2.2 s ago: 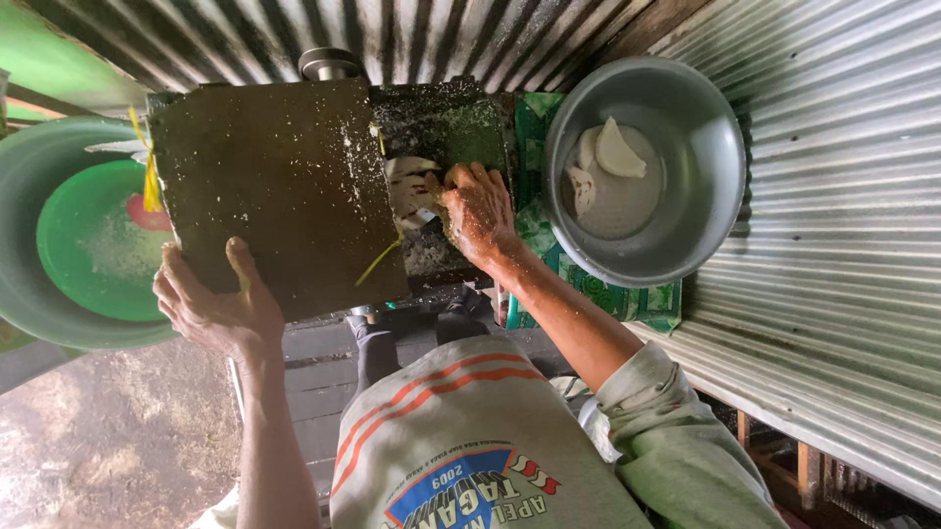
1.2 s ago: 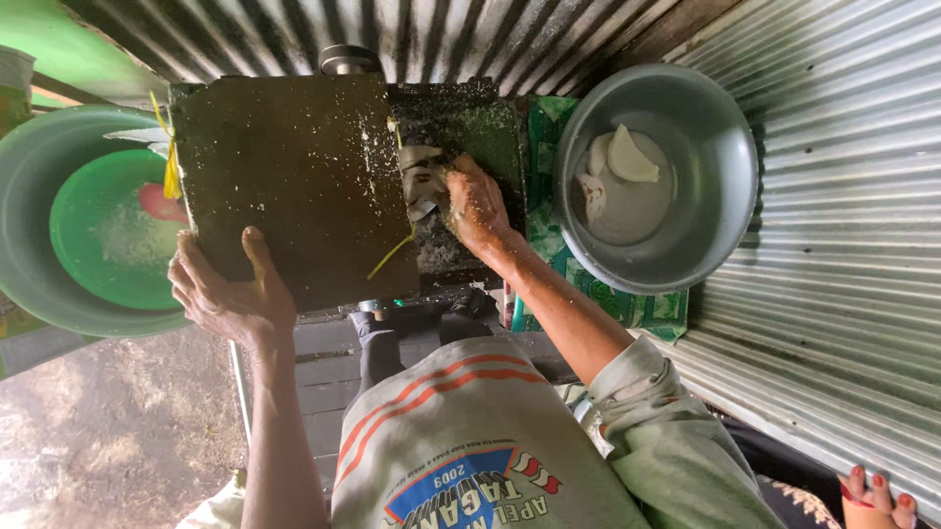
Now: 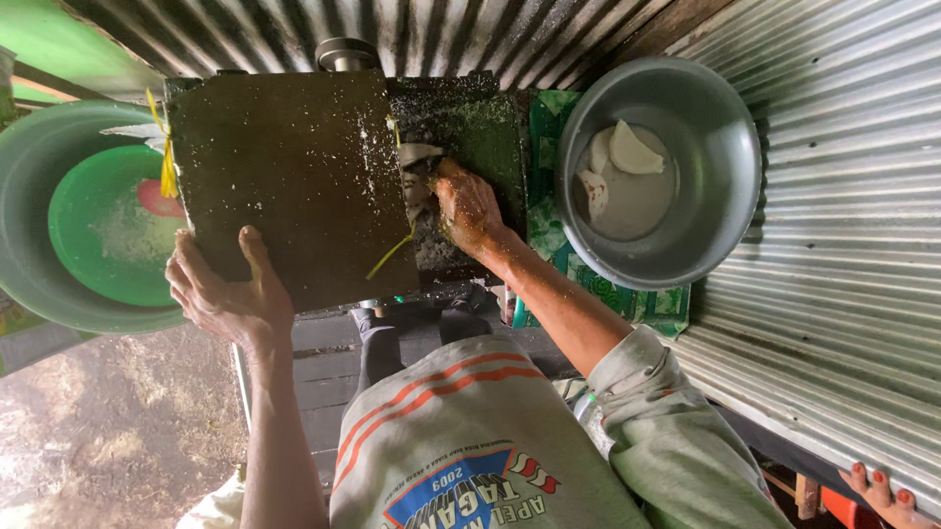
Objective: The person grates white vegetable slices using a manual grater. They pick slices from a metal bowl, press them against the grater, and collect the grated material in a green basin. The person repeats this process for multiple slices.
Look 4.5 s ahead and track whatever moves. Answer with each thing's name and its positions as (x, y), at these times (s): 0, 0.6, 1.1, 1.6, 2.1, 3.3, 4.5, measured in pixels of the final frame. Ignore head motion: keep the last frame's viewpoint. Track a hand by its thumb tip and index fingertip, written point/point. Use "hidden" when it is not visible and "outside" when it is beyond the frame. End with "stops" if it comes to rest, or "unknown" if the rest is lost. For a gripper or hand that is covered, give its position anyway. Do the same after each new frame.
curved white vegetable piece: (419, 151) (419, 151) (419, 151) (422, 154) (441, 152) (423, 208) (464, 122)
right hand: (445, 192)/(441, 192) (440, 177)/(434, 185) (436, 178)/(435, 185) (453, 145)/(447, 147) (449, 153)/(452, 145) (443, 209)/(440, 205) (484, 118)/(477, 116)

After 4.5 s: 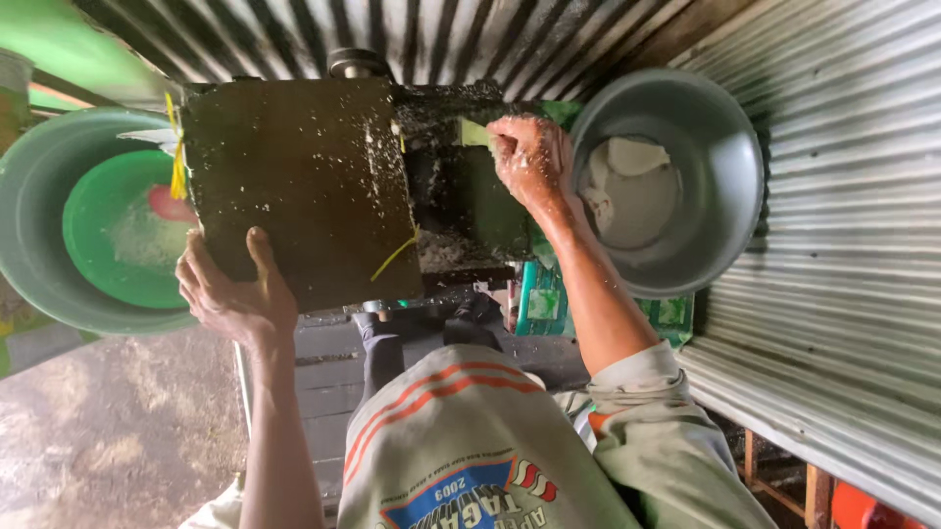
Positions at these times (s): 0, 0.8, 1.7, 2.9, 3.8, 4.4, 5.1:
curved white vegetable piece: (475, 134) (414, 145) (445, 246) (419, 193) hidden hidden hidden
left hand: (257, 233)/(198, 234) (261, 231)/(200, 232) (256, 234)/(200, 232) (256, 234)/(194, 232) (249, 234)/(196, 230) (240, 239)/(235, 241) (262, 228)/(181, 267)
right hand: (495, 130)/(488, 128) (443, 138)/(443, 147) (466, 242)/(464, 242) (450, 190)/(449, 196) (487, 185)/(485, 180) (630, 223)/(617, 224) (637, 187)/(641, 176)

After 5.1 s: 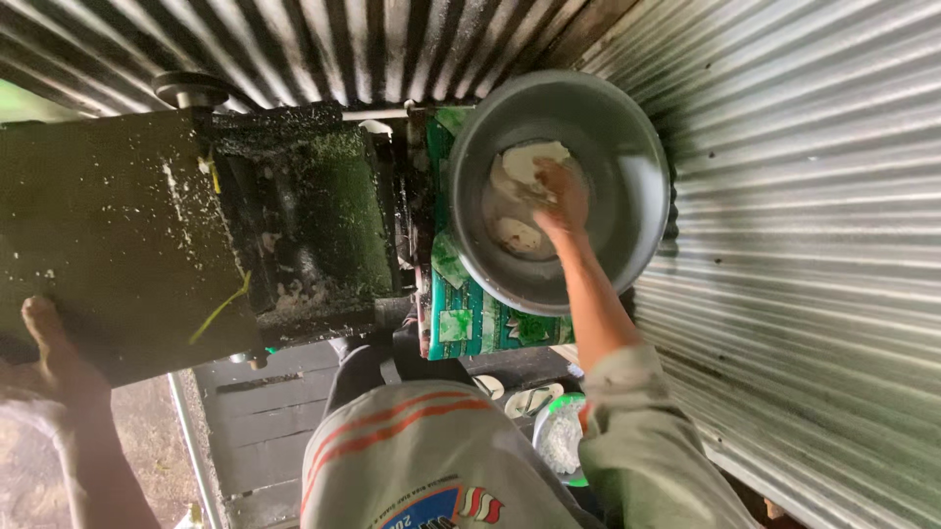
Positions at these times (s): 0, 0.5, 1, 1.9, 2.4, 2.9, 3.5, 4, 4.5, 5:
large white vegetable slice: (532, 162) (537, 156) (308, 211) (250, 232) (261, 231) (265, 238) (259, 241) (269, 237) (272, 238) (288, 204)
left hand: (43, 305)/outside (16, 315)/outside stops
right hand: (531, 188)/(534, 176) (561, 166)/(565, 147) (367, 223)/(357, 176) (272, 231)/(255, 209) (272, 215)/(269, 191) (267, 186)/(251, 159) (267, 237)/(284, 214) (290, 231)/(299, 221) (294, 226)/(298, 223) (303, 200)/(300, 187)

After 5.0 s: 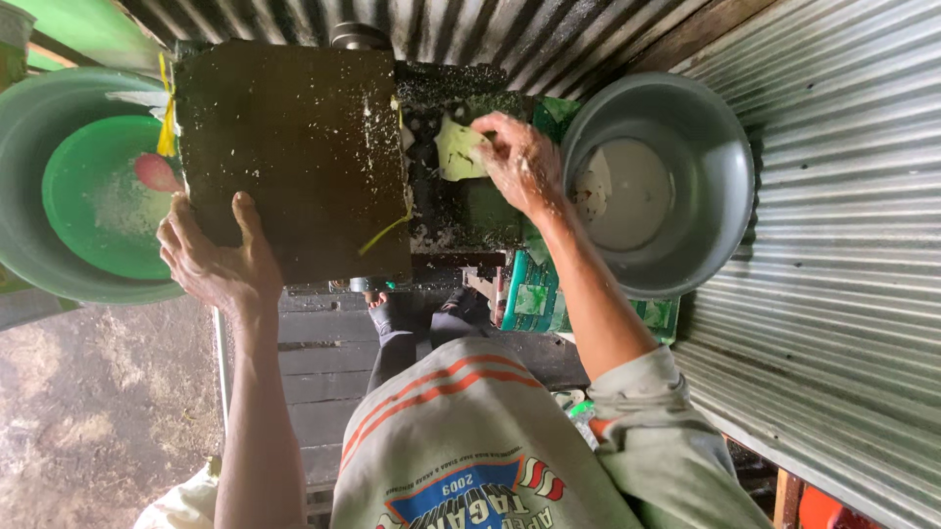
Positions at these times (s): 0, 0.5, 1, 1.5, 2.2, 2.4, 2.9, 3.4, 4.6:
large white vegetable slice: (460, 150) (422, 147) (419, 151) (421, 162) (417, 175) stops
right hand: (476, 148)/(474, 136) (447, 147)/(438, 122) (441, 148)/(433, 125) (443, 158)/(438, 143) (443, 160)/(443, 164) (442, 162)/(442, 169) (435, 157)/(425, 162) (439, 168)/(435, 171) (443, 152)/(429, 169)

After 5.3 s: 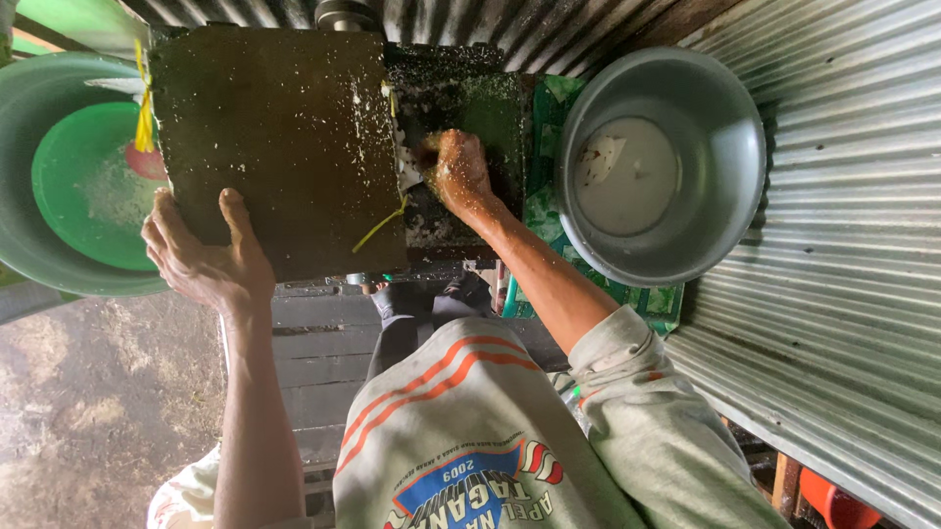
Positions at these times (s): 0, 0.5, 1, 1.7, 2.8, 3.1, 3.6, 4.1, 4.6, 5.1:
small white vegetable slice: (610, 153) (610, 153) (610, 153) (620, 154) (459, 166) (417, 146) (396, 137) (402, 125) (435, 99) (389, 106)
left hand: (228, 196)/(167, 194) (224, 202)/(171, 197) (227, 195)/(152, 197) (239, 197)/(230, 198) (213, 196)/(154, 192) (211, 193)/(152, 191) (207, 197)/(143, 194) stops
right hand: (438, 132)/(417, 156) (430, 133)/(434, 161) (556, 141)/(548, 131) (631, 170)/(636, 154) (482, 168)/(474, 156) (439, 152)/(438, 140) (429, 145)/(425, 137) (428, 127)/(419, 131) (460, 93)/(447, 94) (425, 100)/(422, 102)

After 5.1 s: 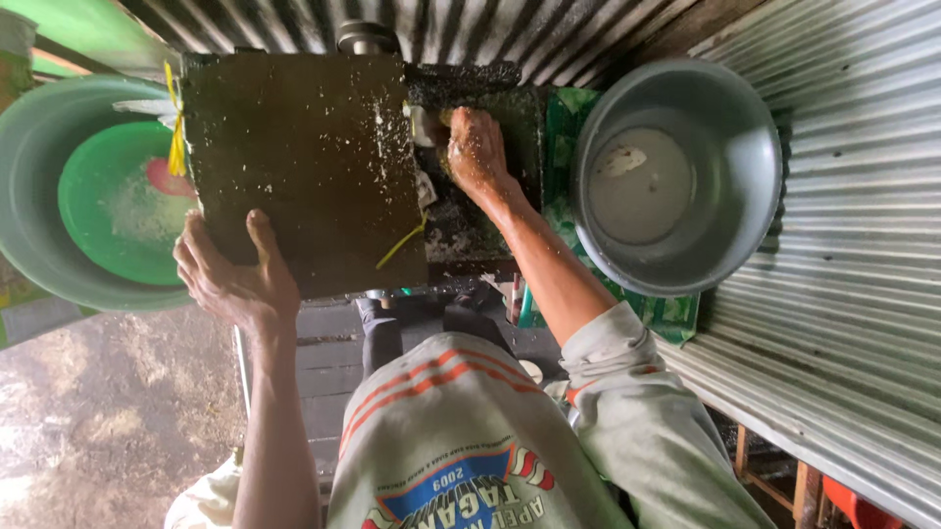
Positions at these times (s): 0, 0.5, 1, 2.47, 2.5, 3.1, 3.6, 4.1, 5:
small white vegetable slice: (422, 126) (453, 194) (440, 190) (430, 186) (431, 187) (429, 184) hidden hidden hidden
brown-speckled white vegetable slice: (620, 160) (620, 160) (620, 160) (620, 160) (620, 160) (620, 160) (620, 160) (638, 173) (646, 173)
left hand: (256, 220)/(197, 217) (256, 219)/(197, 215) (260, 221)/(195, 215) (264, 220)/(203, 218) (264, 220)/(202, 218) (262, 221)/(200, 216) (260, 214)/(209, 218) (262, 228)/(233, 243) (261, 216)/(209, 209)
right hand: (458, 121)/(454, 123) (474, 188)/(467, 184) (466, 199)/(462, 178) (466, 171)/(464, 188) (466, 172)/(463, 189) (457, 176)/(460, 184) (455, 176)/(450, 180) (651, 159)/(652, 151) (676, 190)/(675, 167)

